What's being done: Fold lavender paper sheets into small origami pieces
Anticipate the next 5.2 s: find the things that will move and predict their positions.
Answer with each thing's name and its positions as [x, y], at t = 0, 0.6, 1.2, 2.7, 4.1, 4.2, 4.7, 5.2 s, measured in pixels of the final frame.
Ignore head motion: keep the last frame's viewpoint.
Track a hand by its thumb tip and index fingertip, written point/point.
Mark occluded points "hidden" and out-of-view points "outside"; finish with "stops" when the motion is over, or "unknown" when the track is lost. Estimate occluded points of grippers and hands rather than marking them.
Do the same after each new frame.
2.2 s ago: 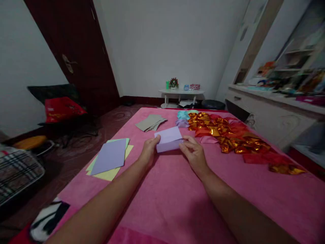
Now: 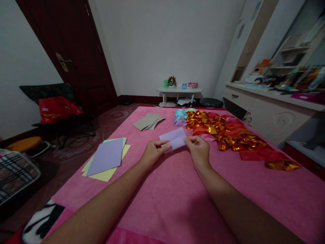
left hand: [172, 145]/[173, 143] [170, 144]/[169, 145] [171, 145]/[171, 143] [168, 141]/[169, 142] [167, 141]/[166, 143] stops
right hand: [185, 139]/[187, 139] [184, 139]/[183, 141] [181, 140]/[181, 142] [181, 141]/[180, 147] [184, 140]/[183, 142] [184, 140]/[183, 142] [186, 139]/[185, 141] [187, 139]/[186, 143]

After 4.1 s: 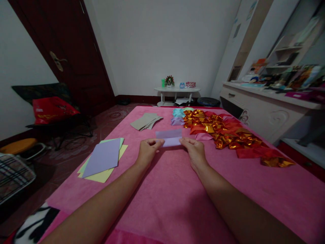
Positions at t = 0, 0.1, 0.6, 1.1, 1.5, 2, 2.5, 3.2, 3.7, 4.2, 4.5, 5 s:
folded lavender paper sheet: [170, 138] [170, 138] [172, 138] [172, 138] [172, 137] [171, 139] [169, 143] [171, 146] stops
left hand: [164, 140]/[164, 142] [164, 140]/[163, 142] [163, 141]/[163, 142] [164, 141]/[163, 142] [163, 140]/[162, 144] [162, 140]/[160, 144] [160, 146]/[158, 145] [168, 153]/[172, 153] [173, 149]/[174, 150] [171, 154]/[171, 149] [175, 152]/[170, 149] [166, 154]/[169, 148]
right hand: [181, 139]/[180, 141] [181, 139]/[181, 141] [183, 138]/[182, 140] [184, 138]/[183, 142] [184, 138]/[184, 142] [183, 139]/[183, 144] [181, 143]/[183, 147] [181, 146]/[181, 146] [181, 146]/[181, 146] [181, 146]/[181, 146] [180, 146]/[180, 145] [150, 153]/[157, 132]

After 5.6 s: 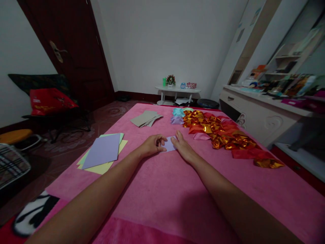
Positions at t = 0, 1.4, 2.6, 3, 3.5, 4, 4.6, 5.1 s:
folded lavender paper sheet: [169, 144] [180, 134] [177, 130] [177, 130] [175, 132] [174, 131] stops
left hand: [167, 151]/[167, 142] [173, 131]/[168, 129] [172, 132]/[170, 137] [171, 129]/[170, 137] [172, 133]/[168, 139] [165, 128]/[164, 137] [178, 133]/[176, 134] [168, 129]/[166, 139]
right hand: [171, 138]/[176, 130] [183, 134]/[185, 132] [181, 133]/[178, 143] [181, 134]/[178, 144] [182, 134]/[183, 145] unknown

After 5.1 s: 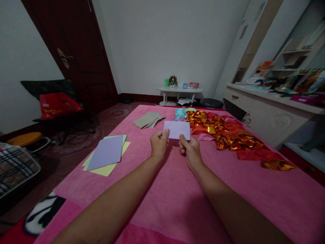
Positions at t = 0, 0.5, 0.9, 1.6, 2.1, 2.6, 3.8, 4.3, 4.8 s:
folded lavender paper sheet: [177, 130] [176, 133] [176, 134] [174, 137] [172, 138] [174, 137] [178, 135] [178, 135] [173, 134]
left hand: [170, 130]/[169, 141] [168, 131]/[165, 141] [167, 130]/[168, 135] [165, 129]/[164, 137] [170, 131]/[168, 133] [175, 135]/[167, 128] [172, 136]/[168, 129] [167, 131]/[164, 128] [158, 127]/[156, 126]
right hand: [179, 136]/[181, 142] [188, 134]/[187, 141] [187, 133]/[185, 141] [181, 136]/[180, 141] [180, 139]/[179, 140] [181, 138]/[181, 140] [191, 133]/[190, 138] [193, 133]/[194, 140] [188, 135]/[187, 139]

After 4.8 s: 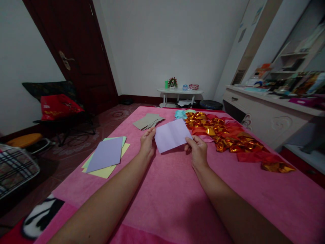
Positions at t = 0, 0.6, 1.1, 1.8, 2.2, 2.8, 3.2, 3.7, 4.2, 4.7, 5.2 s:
folded lavender paper sheet: [173, 136] [172, 137] [174, 137] [180, 137] [176, 139] [173, 136] [175, 137] [173, 144] [171, 149] stops
left hand: [157, 129]/[155, 128] [168, 134]/[165, 130] [169, 133]/[169, 129] [175, 138]/[177, 135] [174, 138]/[174, 137] [169, 137]/[168, 138] [169, 138]/[169, 131] [166, 146]/[165, 144] [165, 156]/[166, 156] [164, 149]/[165, 143] [174, 156]/[176, 156]
right hand: [187, 137]/[187, 141] [180, 139]/[182, 142] [179, 140]/[182, 144] [179, 140]/[180, 140] [177, 142]/[179, 144] [178, 141]/[178, 142] [181, 141]/[181, 142] [178, 147]/[180, 138] [187, 157]/[179, 148] [182, 154]/[181, 150] [187, 155]/[182, 148]

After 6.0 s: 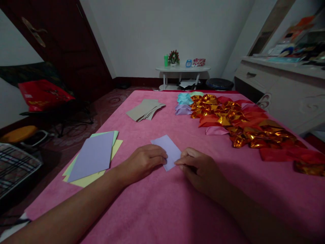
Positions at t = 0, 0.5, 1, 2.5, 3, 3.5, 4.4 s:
folded lavender paper sheet: [168, 151] [167, 148] [167, 146] [169, 148] [169, 148] [168, 148] [171, 145]
left hand: [162, 162]/[168, 163] [163, 164]/[170, 162] [165, 161]/[167, 161] [165, 156]/[164, 159] [165, 157]/[162, 159] [163, 157]/[163, 156] [170, 159]/[169, 159]
right hand: [184, 166]/[175, 168] [178, 161]/[177, 164] [180, 165]/[172, 167] [177, 168]/[176, 174] [177, 166]/[176, 172] [177, 169]/[172, 170] [187, 162]/[176, 152]

